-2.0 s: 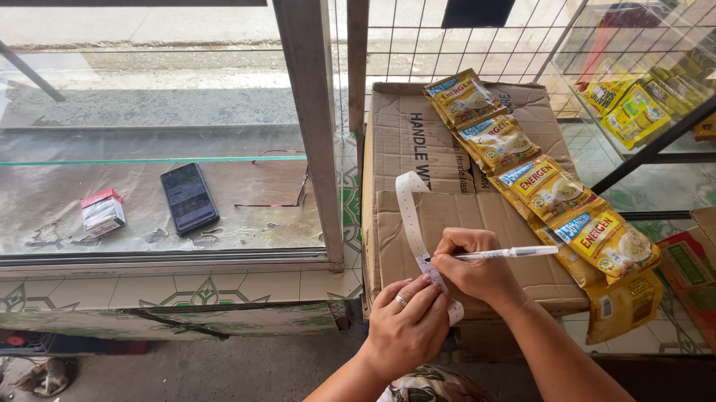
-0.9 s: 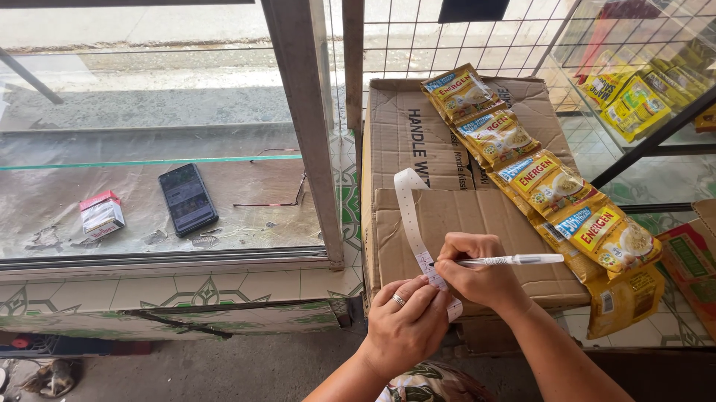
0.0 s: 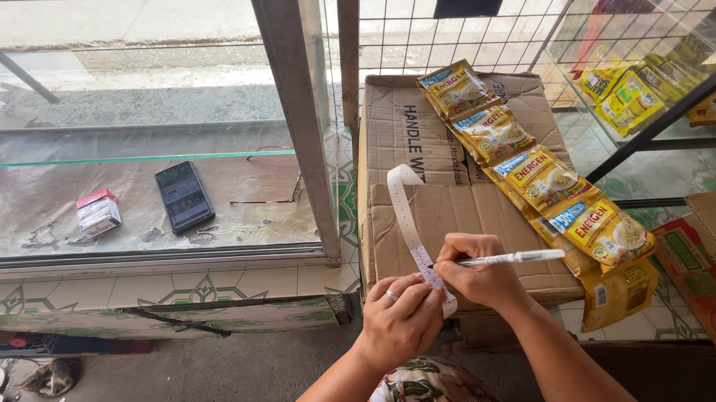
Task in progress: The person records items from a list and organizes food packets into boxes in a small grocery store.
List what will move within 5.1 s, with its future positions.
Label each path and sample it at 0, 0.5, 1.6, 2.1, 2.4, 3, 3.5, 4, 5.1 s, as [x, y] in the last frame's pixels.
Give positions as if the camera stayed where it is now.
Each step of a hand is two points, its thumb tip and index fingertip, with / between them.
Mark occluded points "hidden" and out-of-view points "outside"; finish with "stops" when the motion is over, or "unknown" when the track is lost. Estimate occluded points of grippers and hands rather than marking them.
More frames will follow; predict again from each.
white ballpoint pen: [499, 259] [501, 262] [506, 270] [540, 256] [535, 267] [617, 269] [578, 260] [515, 96] [533, 248]
white strip of price labels: [411, 237] [410, 236] [412, 236] [416, 236] [447, 248] [490, 216] [484, 217] [461, 215] [462, 208]
left hand: [440, 305]/[441, 290] [439, 304]/[442, 291] [439, 306]/[440, 292] [440, 304]/[444, 292] [463, 318]/[470, 304] [497, 249]/[495, 227] [497, 247]/[501, 240] [465, 242]/[466, 240] [468, 235]/[468, 236]
right hand: [440, 263]/[449, 269] [441, 262]/[451, 266] [447, 270]/[456, 274] [460, 237]/[457, 242] [464, 245]/[466, 246] [557, 217]/[589, 214] [525, 232]/[541, 227] [496, 73]/[501, 69] [492, 231]/[507, 222]

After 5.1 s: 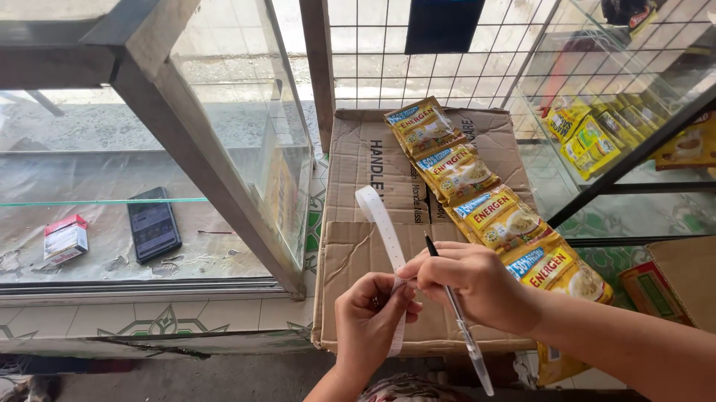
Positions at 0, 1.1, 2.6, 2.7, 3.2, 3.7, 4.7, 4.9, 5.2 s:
white ballpoint pen: [456, 313] [480, 203] [513, 272] [532, 236] [549, 266] [478, 326] [585, 316] [588, 324] outside
white strip of price labels: [397, 262] [405, 253] [421, 266] [417, 259] [415, 260] [423, 263] [404, 257] stops
left hand: [407, 288]/[408, 288] [403, 283]/[405, 281] [414, 293]/[418, 280] [409, 290]/[411, 277] [409, 290]/[396, 256] [418, 292]/[403, 256] [412, 295]/[414, 278] [411, 294]/[415, 275] [413, 298]/[411, 270]
right hand: [419, 291]/[432, 284] [477, 177]/[461, 173] [473, 239]/[499, 245] [505, 215]/[521, 219] [526, 237]/[515, 227] [444, 299]/[469, 301] [562, 282]/[539, 265] [565, 288]/[540, 266] [677, 288]/[638, 263]

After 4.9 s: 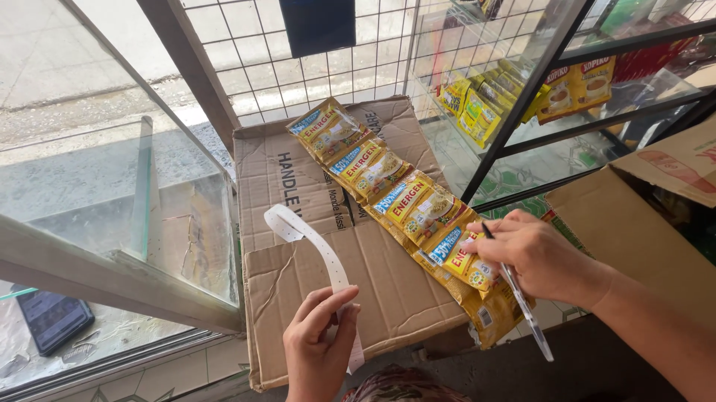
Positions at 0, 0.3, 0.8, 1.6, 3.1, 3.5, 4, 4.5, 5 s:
white ballpoint pen: [516, 290] [617, 280] [560, 300] hidden hidden hidden hidden hidden hidden
white strip of price labels: [338, 277] [333, 274] [325, 285] [331, 350] [411, 286] [417, 301] [420, 290] [427, 312] [439, 329]
strip of yellow Energen sachets: [414, 207] [414, 207] [414, 207] [414, 207] [413, 191] [414, 209] [434, 224] [434, 226] [436, 233]
left hand: [354, 309]/[353, 290] [356, 313]/[348, 286] [344, 313]/[355, 292] [384, 384]/[369, 338] [351, 206]/[377, 202] [391, 234]/[387, 190] [382, 220]/[372, 191] [437, 243]/[393, 194] [440, 249]/[409, 200]
right hand: [491, 261]/[465, 248] [571, 243]/[540, 226] [568, 326]/[563, 314] [534, 233]/[511, 224] [464, 160]/[469, 149] [432, 184]/[432, 178] [499, 252]/[507, 242] [445, 197]/[454, 185] [442, 216]/[438, 187]

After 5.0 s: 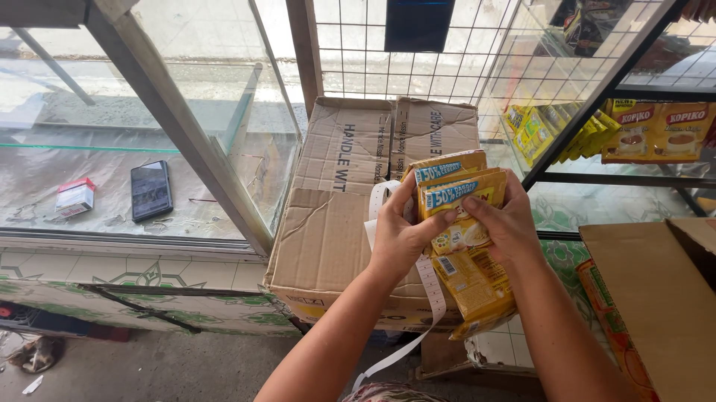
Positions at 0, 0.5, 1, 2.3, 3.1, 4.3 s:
white strip of price labels: [431, 285] [394, 298] [383, 305] [387, 316] [372, 221] [392, 186]
strip of yellow Energen sachets: [462, 223] [520, 211] [552, 263] [484, 269] [523, 243] [456, 224]
left hand: [453, 214]/[441, 171] [449, 240]/[435, 197] [415, 212]/[408, 188] [423, 217]/[434, 206] [427, 269]/[410, 221] [441, 276]/[413, 211]
right hand: [468, 197]/[474, 177] [549, 198]/[552, 155] [607, 319]/[593, 238] [553, 250]/[555, 219] [610, 204]/[599, 202] [448, 267]/[514, 210]

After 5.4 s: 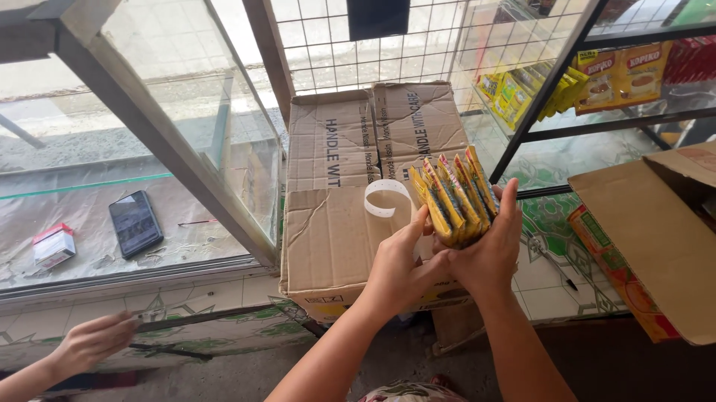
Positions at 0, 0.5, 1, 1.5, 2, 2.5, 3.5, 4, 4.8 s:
white strip of price labels: [388, 192] [400, 222] [361, 190] [364, 195] [605, 149] [552, 116] [554, 5] [544, 153] [635, 110]
strip of yellow Energen sachets: [453, 199] [600, 246] outside outside outside outside outside outside outside
left hand: [451, 255]/[427, 200] [433, 242]/[425, 198] [370, 238]/[357, 206] [374, 227]/[364, 194] [578, 59]/outside outside outside [610, 12]/outside [677, 150]/[695, 106]
right hand: [435, 238]/[520, 184] [606, 303]/[643, 256] outside outside outside outside [702, 0]/outside outside [577, 27]/outside

